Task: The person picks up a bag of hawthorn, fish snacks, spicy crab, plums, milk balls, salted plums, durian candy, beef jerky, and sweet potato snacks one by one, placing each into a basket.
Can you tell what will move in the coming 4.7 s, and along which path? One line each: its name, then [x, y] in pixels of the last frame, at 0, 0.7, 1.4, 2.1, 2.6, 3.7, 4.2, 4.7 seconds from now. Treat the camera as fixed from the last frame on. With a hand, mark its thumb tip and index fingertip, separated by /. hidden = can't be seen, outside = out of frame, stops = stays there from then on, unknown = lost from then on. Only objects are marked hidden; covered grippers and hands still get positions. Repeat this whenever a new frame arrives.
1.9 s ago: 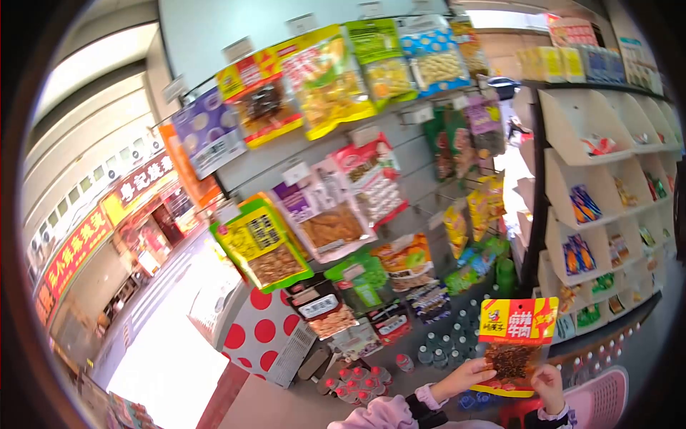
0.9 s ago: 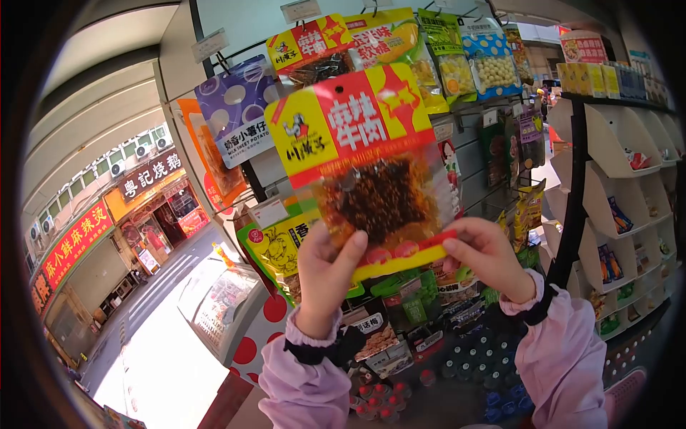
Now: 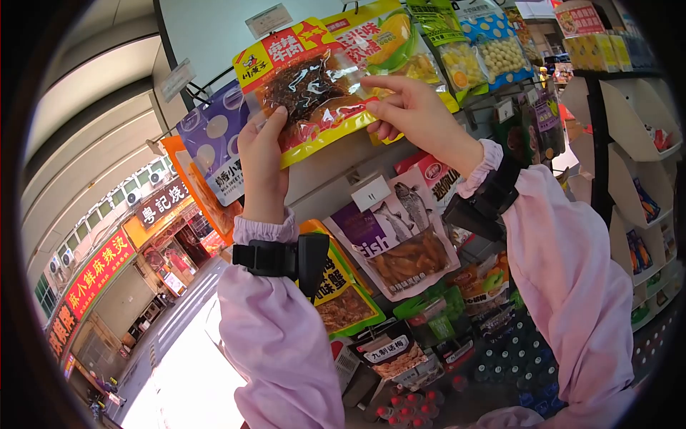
left hand: [282, 109]/[289, 101] [274, 98]/[283, 92] [273, 103]/[280, 98] [425, 244]/[419, 216] [585, 393]/[588, 390] unknown
right hand: [372, 108]/[364, 85] [362, 81]/[355, 73] [365, 87]/[358, 77] [520, 271]/[506, 266] unknown

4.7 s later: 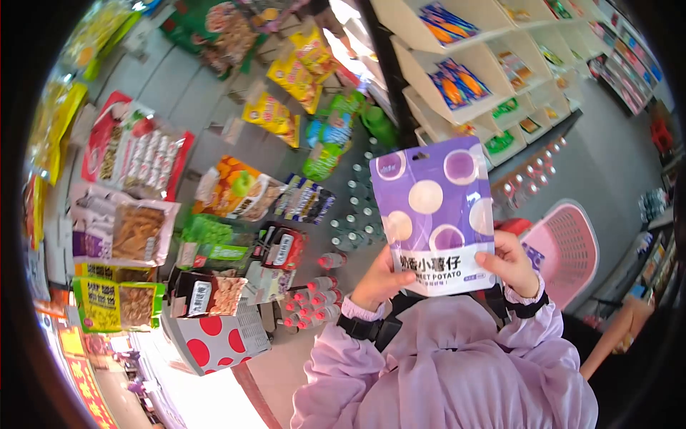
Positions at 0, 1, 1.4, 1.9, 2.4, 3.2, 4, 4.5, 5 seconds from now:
purple sweet potato snack bag: [435, 217] [329, 240] [397, 261] [419, 292] [337, 336] [151, 365] hidden hidden hidden
left hand: [414, 276]/[414, 235] [318, 297]/[313, 265] [363, 313]/[359, 278] [389, 328]/[383, 300] [333, 363]/[323, 344] [175, 373]/[166, 362] unknown
right hand: [478, 258]/[469, 249] [384, 258]/[387, 255] [430, 270]/[429, 265] [446, 288]/[439, 279] [378, 327]/[379, 316] [181, 357]/[175, 349] unknown

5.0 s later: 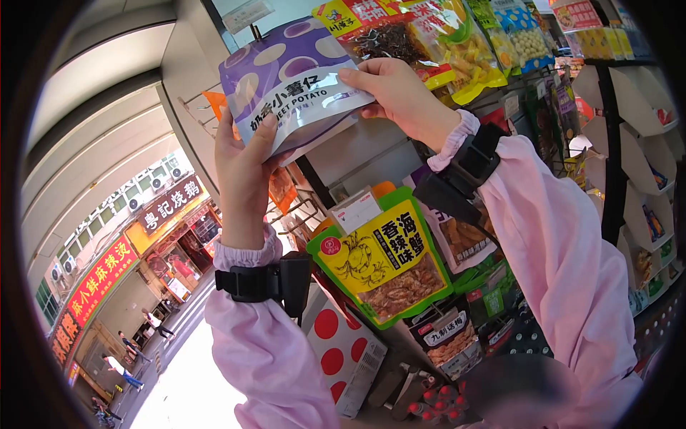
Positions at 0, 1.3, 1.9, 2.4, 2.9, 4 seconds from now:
purple sweet potato snack bag: [295, 86] hidden hidden hidden hidden [442, 26]
left hand: [273, 116]/[251, 98] [540, 370]/[542, 363] unknown
right hand: [342, 73]/[343, 85] [568, 381]/[563, 382] unknown

